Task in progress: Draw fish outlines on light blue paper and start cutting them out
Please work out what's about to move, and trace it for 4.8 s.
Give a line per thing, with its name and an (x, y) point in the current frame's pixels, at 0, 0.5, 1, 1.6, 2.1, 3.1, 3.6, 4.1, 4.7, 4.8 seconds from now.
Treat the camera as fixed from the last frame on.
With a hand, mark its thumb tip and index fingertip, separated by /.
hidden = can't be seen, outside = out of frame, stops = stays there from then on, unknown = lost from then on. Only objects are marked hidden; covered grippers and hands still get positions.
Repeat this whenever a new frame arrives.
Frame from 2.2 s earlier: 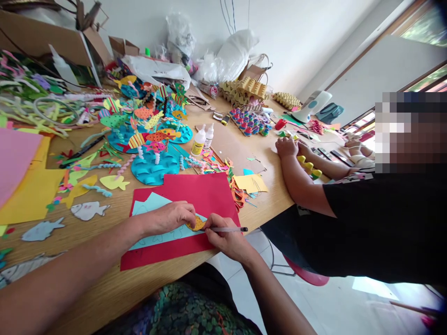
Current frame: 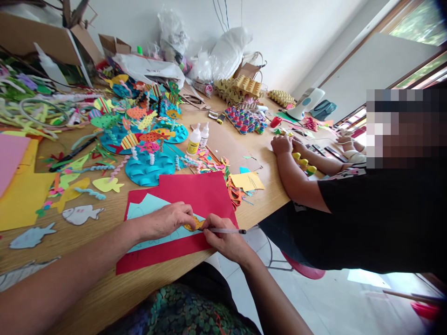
yellow dotted fish template: (195, 224) (194, 223) (196, 224) (194, 224) (195, 226) hidden hidden hidden outside outside
left hand: (191, 223)/(196, 233) (190, 222)/(195, 233) (189, 222)/(194, 233) (185, 220)/(196, 222) (187, 226)/(196, 221) unknown
right hand: (207, 232)/(204, 234) (210, 230)/(207, 232) (215, 231)/(212, 234) (215, 219)/(209, 217) (209, 228)/(204, 217) (208, 225)/(206, 215) (207, 225)/(206, 215) (209, 224)/(205, 215) (213, 227)/(207, 218) (213, 227)/(206, 218)

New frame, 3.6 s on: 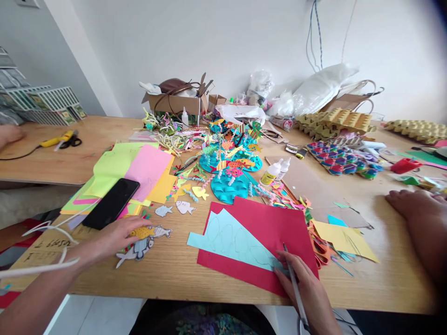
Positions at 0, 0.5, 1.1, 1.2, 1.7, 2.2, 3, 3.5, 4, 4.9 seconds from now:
pen with black cap: (295, 286) (296, 289) (291, 286) (290, 285) (316, 285) (291, 288) (281, 283) (282, 286) (286, 291) (289, 285)
light blue paper sheet: (233, 241) (233, 241) (231, 240) (229, 240) (229, 240) (227, 237) stops
right hand: (278, 267)/(276, 254) (281, 267)/(276, 253) (285, 273)/(277, 258) (285, 273)/(277, 258) (292, 255)/(285, 248) (272, 262)/(267, 262) (269, 261)/(263, 260) (270, 263)/(265, 261) (275, 268)/(269, 266) (272, 261)/(267, 259)

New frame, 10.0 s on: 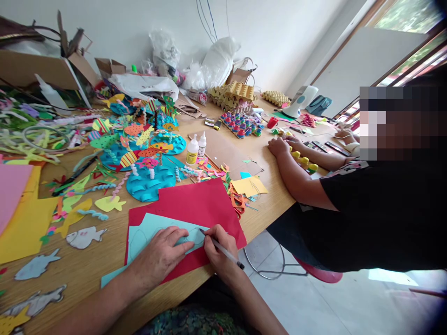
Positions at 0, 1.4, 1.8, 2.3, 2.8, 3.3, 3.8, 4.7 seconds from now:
pen with black cap: (222, 248) (225, 248) (228, 255) (223, 261) (224, 262) (228, 261) (228, 261) (223, 260)
right hand: (207, 237)/(205, 239) (211, 238)/(208, 240) (211, 245)/(207, 246) (208, 252)/(202, 254) (209, 252)/(204, 254) (212, 250)/(208, 252) (213, 250)/(209, 252) (207, 252)/(203, 255)

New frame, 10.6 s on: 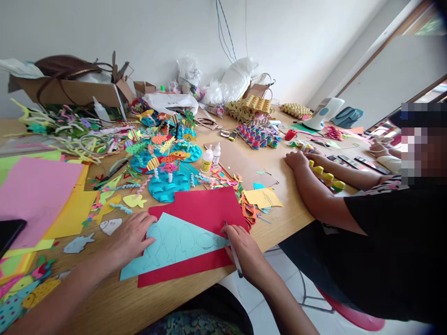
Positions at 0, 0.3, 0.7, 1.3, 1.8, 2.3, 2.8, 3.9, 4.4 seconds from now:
pen with black cap: (234, 250) (235, 252) (234, 247) (223, 241) (213, 228) (212, 229) (213, 230) (212, 229) (217, 232)
light blue paper sheet: (172, 243) (173, 242) (171, 244) (166, 235) (166, 231) stops
left hand: (149, 233)/(155, 223) (152, 236)/(155, 226) (154, 228)/(150, 227) (145, 226)/(144, 226) (177, 242)/(190, 235) (179, 238)/(190, 232) stops
right hand: (230, 246)/(221, 237) (230, 245)/(221, 236) (227, 239)/(221, 233) (210, 230)/(207, 230) (203, 223)/(199, 225) (202, 224)/(198, 225) (202, 225)/(199, 226) (201, 223)/(197, 225) (208, 229)/(204, 229)

